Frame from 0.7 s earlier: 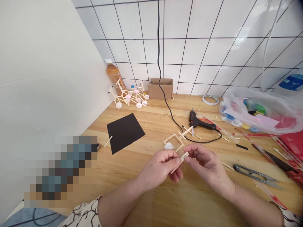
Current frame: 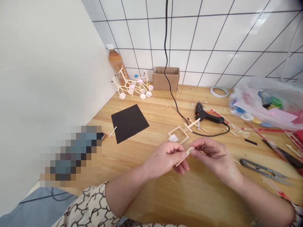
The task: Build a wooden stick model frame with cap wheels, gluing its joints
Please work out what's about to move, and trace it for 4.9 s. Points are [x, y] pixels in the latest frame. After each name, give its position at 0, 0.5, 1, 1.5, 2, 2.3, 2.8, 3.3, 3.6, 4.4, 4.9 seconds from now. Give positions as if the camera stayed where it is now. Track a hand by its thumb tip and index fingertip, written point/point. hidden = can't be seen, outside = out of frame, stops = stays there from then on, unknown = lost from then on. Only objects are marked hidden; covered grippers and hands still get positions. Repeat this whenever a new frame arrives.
pair of short wooden sticks: [184, 157] [186, 145] [169, 127] [169, 128] [166, 124] [168, 125] [169, 126] [165, 123] [169, 126] [178, 146] [168, 171]
wooden stick bicycle frame with white cap seat: [181, 133] [181, 133] [183, 133] [181, 133] [187, 133] [190, 138] [184, 136] [173, 140] [174, 144] [173, 139] [175, 148]
left hand: [190, 153]/[187, 159] [185, 148]/[183, 156] [171, 129]/[172, 134] [171, 129]/[173, 135] [167, 126]/[169, 131] [169, 127]/[171, 132] [168, 126]/[169, 133] [163, 124]/[166, 131] [167, 128]/[168, 135] [173, 148]/[174, 155] [166, 172]/[164, 182]
right hand: [190, 151]/[190, 149] [197, 145]/[194, 140] [192, 127]/[192, 126] [191, 125]/[190, 127] [199, 123]/[195, 124] [199, 128]/[194, 131] [198, 132]/[191, 133] [186, 142]/[179, 141] [185, 148]/[178, 148] [181, 159]/[178, 158] [188, 167]/[182, 165]

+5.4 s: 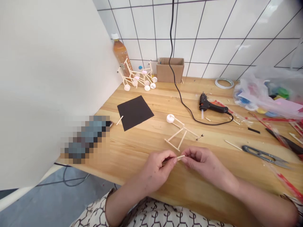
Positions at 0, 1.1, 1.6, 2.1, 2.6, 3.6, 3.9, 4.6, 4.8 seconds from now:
pair of short wooden sticks: [179, 158] [175, 153] [172, 151] [171, 150] [170, 149] [170, 150] [169, 149] [167, 147] [167, 147]
wooden stick bicycle frame with white cap seat: [180, 133] [180, 133] [177, 132] [177, 131] [177, 131] [177, 130] [177, 130] [174, 129] [174, 129]
left hand: [177, 159]/[177, 168] [172, 154]/[173, 160] [169, 154]/[171, 156] [167, 152]/[170, 154] [166, 152]/[170, 152] [167, 152]/[169, 155] [165, 151]/[168, 155] [164, 149]/[167, 152] [164, 149]/[167, 152]
right hand: [180, 158]/[182, 163] [181, 150]/[181, 159] [179, 150]/[178, 153] [180, 150]/[175, 152] [181, 146]/[174, 139] [177, 146]/[173, 144] [182, 144]/[176, 143] stops

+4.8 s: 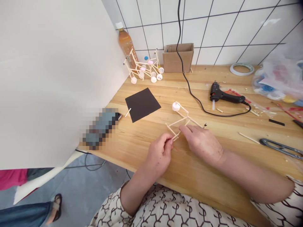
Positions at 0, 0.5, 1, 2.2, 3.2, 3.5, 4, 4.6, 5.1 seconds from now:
pair of short wooden sticks: [175, 138] [174, 138] [174, 138] [174, 136] [168, 141] [167, 139] [170, 135] [169, 136] [167, 136]
left hand: [171, 140]/[174, 143] [171, 140]/[174, 143] [171, 140]/[174, 143] [174, 136]/[175, 142] [174, 133]/[175, 140] [173, 133]/[176, 138] [174, 133]/[174, 137] [174, 131]/[173, 137] [167, 134]/[167, 134]
right hand: [189, 134]/[183, 135] [189, 136]/[183, 135] [176, 134]/[180, 145] [177, 135]/[180, 143] [175, 135]/[174, 140] [176, 135]/[175, 139] [175, 134]/[174, 140] [174, 133]/[174, 139] [175, 134]/[177, 139]

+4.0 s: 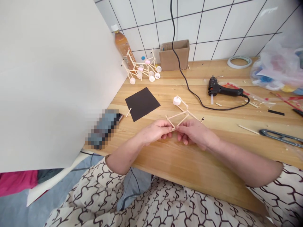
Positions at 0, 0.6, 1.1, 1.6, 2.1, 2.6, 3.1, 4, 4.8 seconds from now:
left hand: [174, 129]/[174, 133] [174, 127]/[174, 132] [167, 130]/[167, 130] [163, 133]/[164, 132] [164, 135]/[163, 133] stops

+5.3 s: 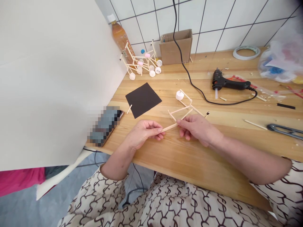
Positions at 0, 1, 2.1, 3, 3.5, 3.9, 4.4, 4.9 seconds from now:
pair of short wooden sticks: [169, 127] [169, 128] [172, 126] [175, 122] hidden hidden hidden [189, 116]
wooden stick bicycle frame with white cap seat: [184, 110] [184, 110] [185, 110] [185, 109] [184, 109] [184, 109] [183, 106] [202, 104]
left hand: [165, 130]/[163, 130] [165, 129]/[163, 130] [172, 127]/[169, 126] [177, 125]/[181, 121] [173, 127]/[178, 126] [175, 126]/[181, 122] [179, 122]/[184, 125] [190, 117]/[194, 123]
right hand: [177, 122]/[181, 131] [177, 122]/[181, 131] [176, 122]/[181, 131] [177, 122]/[179, 130] [177, 122]/[181, 130] [177, 123]/[181, 130] [179, 119]/[182, 127] [204, 116]/[201, 122]

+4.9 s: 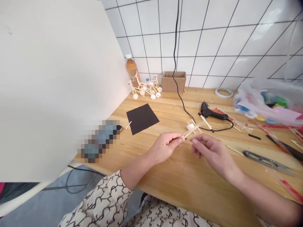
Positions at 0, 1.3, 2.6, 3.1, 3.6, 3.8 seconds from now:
left hand: [183, 139]/[186, 144] [180, 140]/[186, 135] [180, 139]/[184, 138] [180, 139]/[184, 137] [181, 139]/[184, 139] [181, 139]/[184, 140]
right hand: [193, 139]/[192, 144] [195, 134]/[193, 135] stops

